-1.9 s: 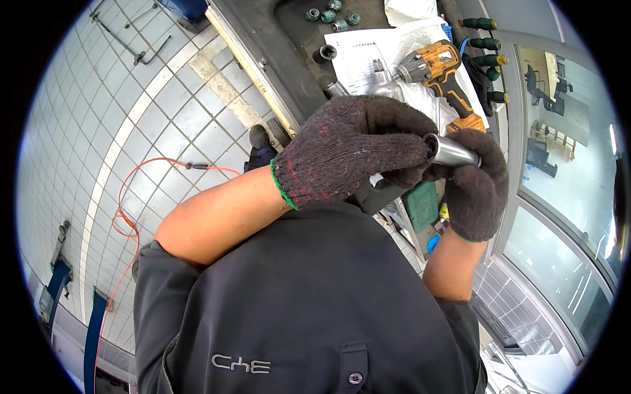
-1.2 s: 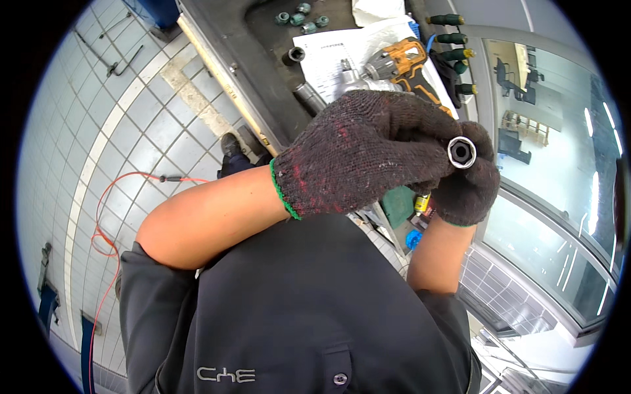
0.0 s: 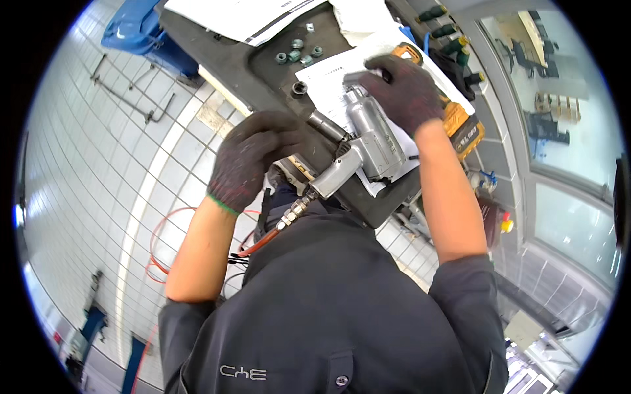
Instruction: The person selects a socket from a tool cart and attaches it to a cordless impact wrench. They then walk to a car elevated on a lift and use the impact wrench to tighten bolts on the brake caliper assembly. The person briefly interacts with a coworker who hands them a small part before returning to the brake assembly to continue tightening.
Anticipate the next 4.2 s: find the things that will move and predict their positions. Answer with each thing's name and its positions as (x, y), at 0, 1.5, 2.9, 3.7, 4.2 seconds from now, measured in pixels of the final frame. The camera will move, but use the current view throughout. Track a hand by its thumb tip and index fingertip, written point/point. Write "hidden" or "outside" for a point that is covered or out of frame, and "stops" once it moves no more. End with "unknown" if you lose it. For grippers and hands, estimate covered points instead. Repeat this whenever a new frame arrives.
left hand: (280, 135)/(295, 118) (446, 310)/(446, 306) (435, 368)/(432, 366) (433, 365)/(432, 366) (434, 363)/(432, 361)
right hand: (362, 79)/(375, 67) (442, 320)/(442, 316) (434, 367)/(434, 368) (418, 393)/(417, 392) (420, 392)/(421, 389)

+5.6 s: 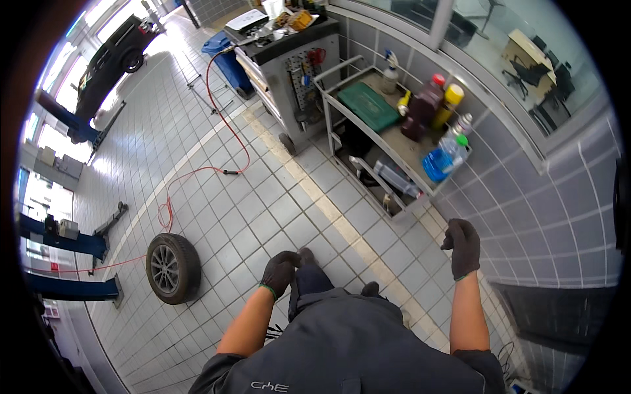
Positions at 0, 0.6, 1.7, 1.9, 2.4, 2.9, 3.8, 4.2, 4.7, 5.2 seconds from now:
metal stabilizer link rod with ball joints: hidden hidden (269, 3) outside (262, 16) (257, 24) (262, 20) (268, 22) (290, 28) (275, 36)
left hand: (291, 267)/(298, 258) (209, 141)/(214, 140) (260, 17)/(264, 11) (261, 13)/(266, 7) (273, 9)/outside (277, 10)/outside (274, 14)/(279, 7) (271, 14)/(280, 6) (276, 17)/(280, 14) (275, 29)/(282, 29)
right hand: (452, 223)/(448, 225) (289, 59)/(297, 53) outside outside (266, 12)/(279, 6) (266, 20)/(277, 12) (270, 17)/(281, 8) (274, 17)/(290, 14) (285, 29)/(299, 25) (286, 17)/(299, 15)

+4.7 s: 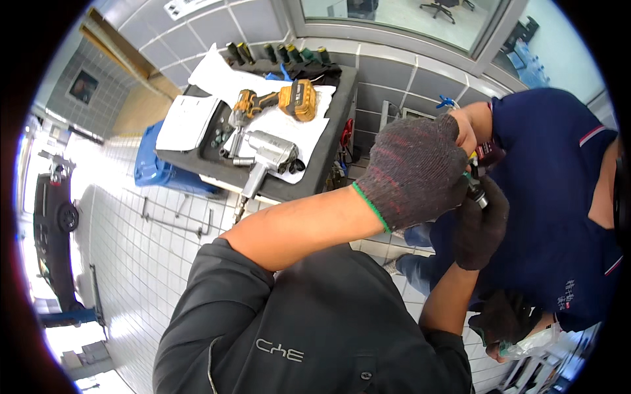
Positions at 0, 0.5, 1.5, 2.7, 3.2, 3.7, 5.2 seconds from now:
metal stabilizer link rod with ball joints: (477, 195) (441, 208) (306, 159) (328, 200) (337, 206) (445, 269) (551, 367)
left hand: (459, 183)/(450, 165) (359, 155)/(357, 143) (269, 135)/(276, 125) (298, 211)/(294, 208) (311, 215)/(318, 208) (428, 264)/(433, 258) (556, 360)/(552, 360)
right hand: (469, 198)/(481, 179) (498, 197)/(503, 179) (302, 159)/(301, 137) (315, 193)/(310, 183) (333, 214)/(333, 197) (449, 284)/(452, 266) (554, 366)/(555, 365)

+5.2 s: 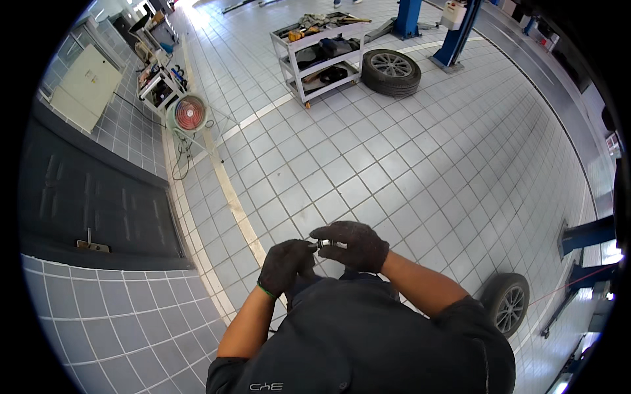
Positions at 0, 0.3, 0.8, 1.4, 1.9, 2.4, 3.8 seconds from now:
metal stabilizer link rod with ball joints: (327, 243) (311, 147) (306, 52) (310, 19) (316, 8) (341, 7) (359, 3)
black flange nut: hidden hidden hidden hidden hidden (336, 7) (355, 3)
left hand: (306, 246)/(313, 251) (296, 150)/(304, 155) (294, 54)/(298, 54) (302, 22)/(304, 25) (310, 9)/(312, 11) (334, 11)/(335, 12) (337, 8)/(338, 8)
right hand: (322, 255)/(316, 236) (308, 151)/(303, 139) (303, 53)/(303, 47) (309, 19)/(307, 15) (314, 9)/(314, 7) (341, 8)/(340, 5) (359, 2)/(359, 3)

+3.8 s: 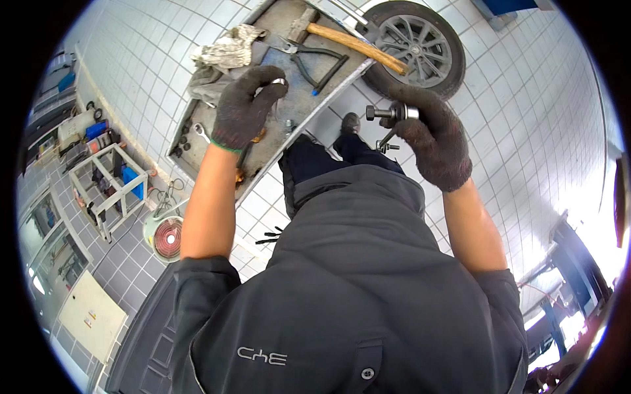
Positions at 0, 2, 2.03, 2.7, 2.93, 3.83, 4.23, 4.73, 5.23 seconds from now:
metal stabilizer link rod with ball joints: (392, 130) (318, 119) (331, 118) (370, 114) (340, 134) (242, 223) (241, 243) (230, 212) hidden
black flange nut: (371, 112) (295, 109) (318, 107) (366, 100) (332, 129) (232, 228) hidden hidden hidden
left hand: (278, 88)/(282, 76) (272, 107)/(292, 99) (278, 106)/(296, 98) (306, 101)/(306, 82) (319, 154)/(315, 118) (233, 236)/(235, 219) (236, 242)/(229, 234) (221, 223)/(230, 213) (253, 264)/(257, 254)
right hand: (396, 128)/(391, 96) (329, 126)/(328, 85) (337, 122)/(337, 82) (385, 123)/(385, 90) (357, 140)/(352, 110) (249, 239)/(237, 217) (246, 256)/(223, 245) (242, 223)/(213, 217) (262, 157)/(250, 150)

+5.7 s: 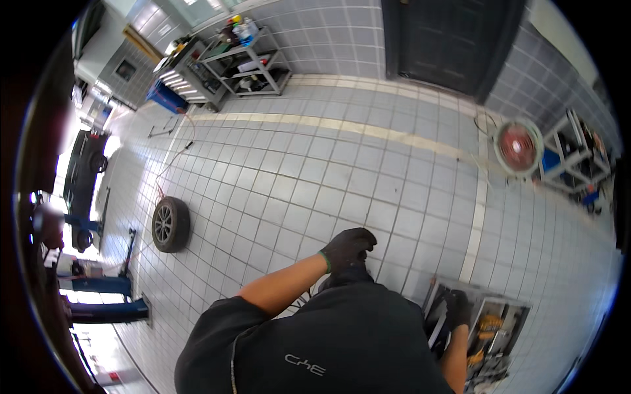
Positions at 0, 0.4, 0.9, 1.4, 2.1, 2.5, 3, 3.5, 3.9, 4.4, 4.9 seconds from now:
metal stabilizer link rod with ball joints: hidden hidden (345, 81) (278, 70) (218, 51) (209, 50) (211, 50) (191, 48) stops
left hand: (369, 247)/(374, 245) (284, 175)/(288, 175) (261, 238)/(259, 239) (206, 146)/(208, 151) (210, 143)/(212, 147) (171, 141)/(172, 141) (157, 98)/(159, 97) (158, 67)/(158, 67) (167, 63)/(168, 64) (152, 65)/(152, 67) (168, 61)/(168, 61)
right hand: (448, 298)/(450, 296) (422, 278)/(426, 273) (347, 90)/(354, 94) (285, 76)/(290, 77) (224, 54)/(228, 54) (216, 52)/(220, 51) (216, 51)/(219, 48) (171, 50)/(173, 48) (177, 53)/(180, 51) (172, 49)/(175, 48) (173, 46)/(174, 44)

